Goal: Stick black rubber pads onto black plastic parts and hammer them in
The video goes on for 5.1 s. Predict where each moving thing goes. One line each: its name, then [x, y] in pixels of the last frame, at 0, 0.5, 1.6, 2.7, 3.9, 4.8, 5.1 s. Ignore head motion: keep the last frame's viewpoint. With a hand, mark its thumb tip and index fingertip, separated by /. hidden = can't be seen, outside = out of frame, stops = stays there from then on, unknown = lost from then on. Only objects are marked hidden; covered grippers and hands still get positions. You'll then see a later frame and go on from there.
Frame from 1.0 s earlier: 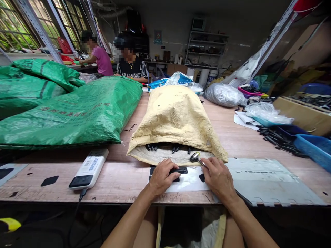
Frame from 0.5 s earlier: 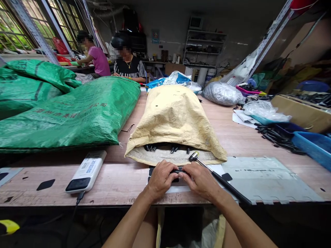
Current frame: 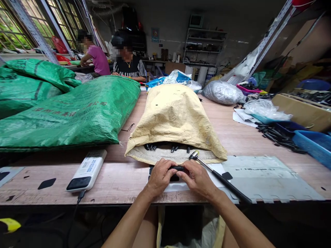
small hammer with black handle: [213, 172] [213, 172] [211, 171] [212, 172] [195, 175] [218, 171] [218, 171]
black plastic part: hidden hidden hidden [175, 167] [175, 172] [175, 170] [178, 173]
right hand: [178, 173]/[183, 175] [190, 168]/[192, 165] [197, 163]/[198, 163] [197, 162]/[199, 163] [193, 176]/[186, 167] [190, 172]/[188, 164] [181, 178]/[187, 179]

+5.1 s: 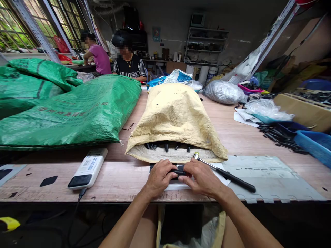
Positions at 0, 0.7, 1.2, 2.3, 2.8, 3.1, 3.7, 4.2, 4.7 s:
small hammer with black handle: [217, 170] [217, 170] [210, 167] [211, 166] [211, 166] [211, 164] [195, 174] [193, 170] [219, 171]
left hand: [176, 173]/[178, 172] [176, 174]/[179, 173] [178, 175]/[178, 173] [165, 146]/[170, 147] [182, 176]/[184, 169] [179, 174]/[179, 170] [178, 174]/[176, 170] [179, 173]/[176, 170] [177, 168]/[177, 168]
right hand: [181, 177]/[187, 178] [181, 176]/[186, 180] [201, 163]/[204, 162] [203, 162]/[204, 162] [204, 163]/[205, 162] [208, 163]/[205, 160] [198, 176]/[191, 167] [196, 172]/[189, 165] [194, 168]/[192, 159]

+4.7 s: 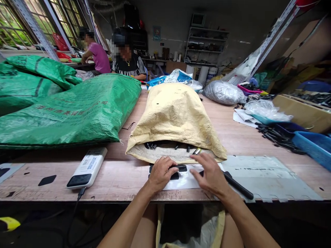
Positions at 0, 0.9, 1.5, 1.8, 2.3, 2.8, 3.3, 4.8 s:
small hammer with black handle: [221, 173] [221, 173] [210, 164] [214, 166] [215, 167] [214, 166] [215, 166] [201, 171]
black plastic part: [176, 167] [179, 170] [177, 170] [181, 175] hidden hidden hidden hidden
black plastic part: hidden hidden hidden hidden hidden hidden [169, 160] [177, 170]
left hand: [177, 168]/[177, 168] [177, 170]/[178, 169] [177, 170]/[177, 169] [182, 177]/[182, 177] [181, 232]/[184, 223] [165, 150]/[163, 149] [169, 161]/[166, 161] [178, 174]/[179, 169]
right hand: [194, 168]/[192, 159] [180, 175]/[186, 175] [200, 161]/[203, 159] [201, 160]/[203, 159] [202, 160]/[204, 160] [202, 160]/[204, 160] [202, 160]/[204, 160] [204, 175]/[199, 169]

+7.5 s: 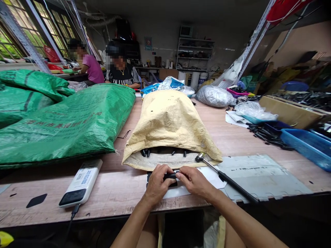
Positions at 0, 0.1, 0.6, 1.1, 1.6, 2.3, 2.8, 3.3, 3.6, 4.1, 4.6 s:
small hammer with black handle: [218, 172] [218, 172] [215, 170] [216, 170] [215, 169] [214, 168] [215, 169] [215, 169] [215, 170] [211, 163] [189, 183]
black plastic part: hidden hidden hidden hidden hidden hidden [155, 158] [172, 167] [171, 177] stops
left hand: [173, 178]/[173, 176] [174, 177]/[174, 174] [176, 175]/[178, 175] [182, 232]/[182, 227] [164, 162]/[162, 159] [161, 158]/[160, 152] [154, 160]/[154, 154] [179, 170]/[176, 157] [174, 179]/[176, 175] [173, 180]/[175, 177] [174, 180]/[175, 177]
right hand: [178, 174]/[184, 181] [185, 169]/[190, 175] [203, 160]/[205, 162] [203, 160]/[206, 162] [203, 160]/[205, 163] [203, 160]/[206, 162] [203, 160]/[206, 162] [204, 160]/[206, 162] [204, 161]/[205, 161] [210, 164]/[208, 164] [191, 183]/[187, 184]

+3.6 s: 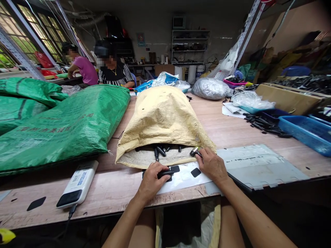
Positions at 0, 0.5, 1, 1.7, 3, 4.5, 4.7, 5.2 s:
small hammer with black handle: [208, 163] [203, 156] [181, 178] [200, 157] [209, 166] [209, 166] [209, 166] [204, 160]
black plastic part: [156, 154] [156, 154] [156, 154] [156, 154] [156, 154] [156, 154] [156, 154] [148, 155]
left hand: [168, 175]/[170, 170] [168, 175]/[169, 173] [168, 176]/[169, 173] [167, 171]/[169, 171] [167, 174]/[170, 174] [162, 173]/[164, 172] [161, 165]/[160, 164] [149, 158]/[147, 161]
right hand: [198, 155]/[200, 155] [202, 158]/[201, 158] [183, 178]/[180, 178] [201, 158]/[200, 157] [170, 179]/[176, 177] [192, 223]/[191, 223] [190, 207]/[195, 214] [204, 161]/[207, 163]

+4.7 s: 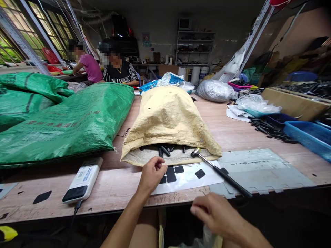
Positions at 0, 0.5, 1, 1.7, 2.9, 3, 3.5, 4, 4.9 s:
small hammer with black handle: [215, 168] [209, 162] [205, 169] [191, 180] [212, 168] stops
black plastic part: [160, 152] [153, 154] [177, 173] [173, 171] [174, 169] [174, 169] [177, 175] stops
left hand: [166, 164]/[165, 164] [154, 157]/[152, 160] [176, 176]/[176, 172] [176, 174]/[174, 172] [174, 169]/[176, 171] [175, 170]/[176, 171] [176, 173]/[177, 174] [175, 173]/[177, 175] [175, 171]/[174, 178]
right hand: [195, 208]/[199, 215] [208, 163]/[211, 165] [207, 171]/[207, 176] [197, 185]/[190, 172] [194, 168]/[192, 158] [185, 175]/[183, 167] [178, 177]/[186, 178] [179, 177]/[184, 178] [183, 176]/[185, 169]

